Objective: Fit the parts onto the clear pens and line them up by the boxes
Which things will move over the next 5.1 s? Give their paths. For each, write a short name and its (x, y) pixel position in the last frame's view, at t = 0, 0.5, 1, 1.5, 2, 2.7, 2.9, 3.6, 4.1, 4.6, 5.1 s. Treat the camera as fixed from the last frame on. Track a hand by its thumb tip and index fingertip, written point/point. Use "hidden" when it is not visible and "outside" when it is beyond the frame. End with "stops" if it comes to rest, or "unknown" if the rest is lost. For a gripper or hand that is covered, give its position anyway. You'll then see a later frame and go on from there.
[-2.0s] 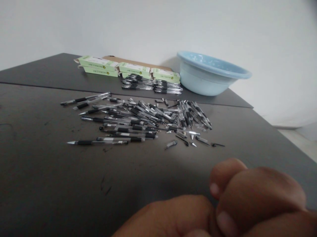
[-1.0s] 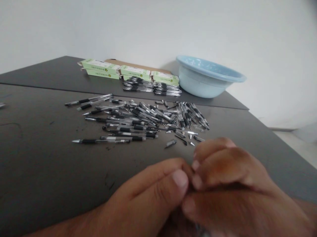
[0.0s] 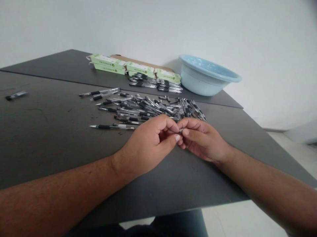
clear pen cap: (180, 132) (175, 129) (166, 123) (168, 125) (163, 125) (33, 96) (23, 99) (25, 100) stops
left hand: (177, 136)/(179, 137) (171, 130)/(174, 130) (161, 125)/(163, 122) (161, 127)/(164, 125) (157, 126)/(160, 124) (45, 100)/(33, 99) (44, 102)/(18, 106) (53, 97)/(36, 93) (137, 108)/(136, 106) (153, 122)/(153, 122) (151, 124)/(151, 123)
right hand: (182, 131)/(177, 131) (180, 129)/(172, 120) (187, 120)/(183, 118) (188, 121)/(182, 119) (189, 119)/(184, 117) (186, 123)/(183, 119) (186, 124)/(182, 120) (188, 121)/(184, 116) (194, 112)/(189, 107) (196, 114)/(193, 113) (198, 117)/(195, 117)

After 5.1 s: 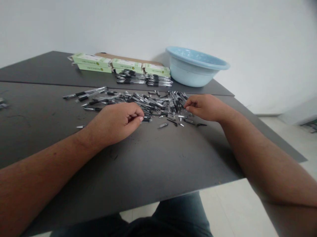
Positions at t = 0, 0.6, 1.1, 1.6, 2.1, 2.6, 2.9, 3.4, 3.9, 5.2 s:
clear pen cap: hidden hidden hidden hidden hidden hidden hidden hidden (163, 126) (152, 126)
silver cone pen tip: (182, 125) (182, 125) (181, 126) (180, 126) (181, 119) hidden hidden hidden hidden (175, 135)
left hand: (140, 119)/(141, 118) (140, 118)/(141, 117) (140, 119)/(141, 119) (140, 120)/(141, 119) (140, 120)/(141, 119) (140, 121)/(141, 120) (140, 121)/(141, 120) (140, 121)/(141, 120) (150, 129)/(156, 121) (146, 127)/(149, 126)
right hand: (188, 108)/(186, 109) (184, 113)/(181, 112) (184, 126)/(181, 126) (185, 126)/(180, 126) (185, 117)/(185, 117) (201, 99)/(201, 96) (195, 110)/(193, 111) (195, 114)/(192, 115) (171, 129)/(166, 128) (177, 138)/(173, 134)

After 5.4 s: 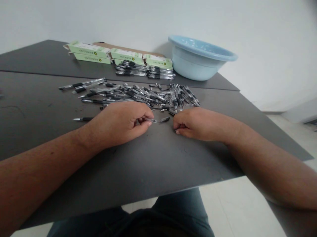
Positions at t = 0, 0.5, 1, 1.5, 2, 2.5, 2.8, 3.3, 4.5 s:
clear pen cap: (152, 120) (152, 120) (152, 120) (154, 118) (156, 119) (158, 121) (160, 118) (158, 118) (160, 120)
black pen clip: (174, 116) (174, 116) (173, 121) (176, 112) (161, 120) (160, 120) (161, 118) (160, 118) (163, 122)
clear pen cap with black clip: (164, 120) (164, 120) (165, 124) (168, 136) stops
silver cone pen tip: (179, 129) (186, 127) stops
left hand: (147, 121)/(150, 120) (147, 122)/(149, 121) (148, 122)/(150, 120) (150, 121)/(151, 118) (156, 124)/(155, 118) (159, 125)/(159, 120) (161, 124)/(158, 118) (159, 121)/(159, 118) (155, 122)/(161, 118)
right hand: (181, 131)/(178, 132) (182, 118)/(181, 117) (179, 119)/(178, 121) (180, 111)/(180, 111) (164, 123)/(168, 121) (162, 131)/(170, 125) (166, 119)/(165, 118) (164, 118)/(165, 118) (167, 126)/(163, 123)

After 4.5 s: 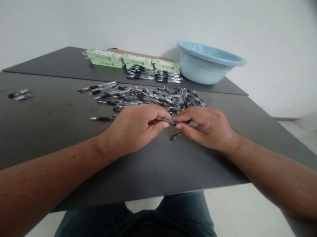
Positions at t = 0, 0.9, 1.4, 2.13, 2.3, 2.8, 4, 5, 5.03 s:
clear pen cap: (168, 122) (169, 124) (169, 123) (169, 124) (168, 121) (158, 114) (157, 114) (164, 126) (165, 126)
left hand: (164, 123)/(170, 120) (165, 127)/(171, 124) (163, 123)/(170, 120) (165, 125)/(171, 121) (165, 124)/(171, 117) (158, 118)/(164, 109) (157, 119)/(163, 111) (163, 128)/(166, 127) (163, 128)/(165, 128)
right hand: (176, 127)/(172, 125) (174, 133)/(172, 128) (175, 128)/(171, 126) (172, 133)/(174, 128) (177, 124)/(177, 122) (183, 123)/(182, 122) (200, 109)/(197, 109) (172, 130)/(173, 128) (172, 130)/(173, 127)

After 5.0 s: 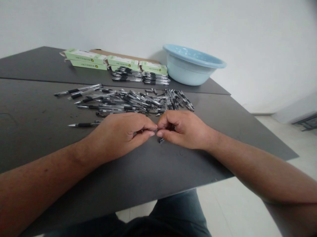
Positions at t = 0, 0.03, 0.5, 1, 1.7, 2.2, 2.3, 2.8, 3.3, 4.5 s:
clear pen cap: (153, 130) (153, 130) (154, 126) (153, 127) (152, 127) (152, 124) (152, 123) (150, 121) (150, 119) (156, 125)
black pen clip: (199, 123) (199, 123) (199, 123) (200, 124) (196, 121) (183, 109) (178, 112) (166, 116) (162, 117) (158, 123)
left hand: (151, 133)/(154, 131) (151, 132)/(153, 132) (149, 128)/(152, 126) (149, 129)/(152, 125) (149, 129)/(151, 125) (148, 127)/(151, 123) (148, 127)/(149, 123) (150, 127)/(146, 122) (148, 126)/(153, 119) (158, 129)/(154, 129)
right hand: (160, 133)/(161, 131) (160, 134)/(161, 131) (202, 119)/(195, 118) (202, 123)/(197, 123) (197, 122)/(196, 122) (183, 110)/(186, 106) (178, 115)/(181, 110) (168, 121)/(168, 114) (167, 125)/(166, 117) (158, 128)/(160, 124)

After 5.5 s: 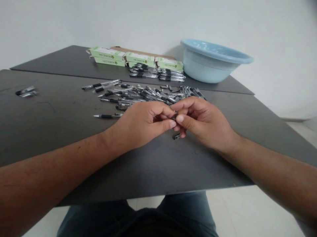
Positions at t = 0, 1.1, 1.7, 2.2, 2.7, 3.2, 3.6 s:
clear pen cap: (173, 118) (178, 121) (179, 123) (178, 124) stops
black pen clip: (175, 117) (180, 119) (180, 122) (179, 123) stops
left hand: (174, 123)/(174, 125) (176, 124)/(172, 131) (175, 127)/(169, 134) (176, 128)/(174, 135) (176, 128)/(171, 136) (175, 131)/(171, 138) (175, 131)/(173, 137)
right hand: (174, 119)/(172, 112) (183, 122)/(176, 118) (184, 123)/(176, 121) (183, 125)/(175, 122) (183, 124)/(175, 123) (182, 121)/(177, 126) (181, 128)/(176, 125)

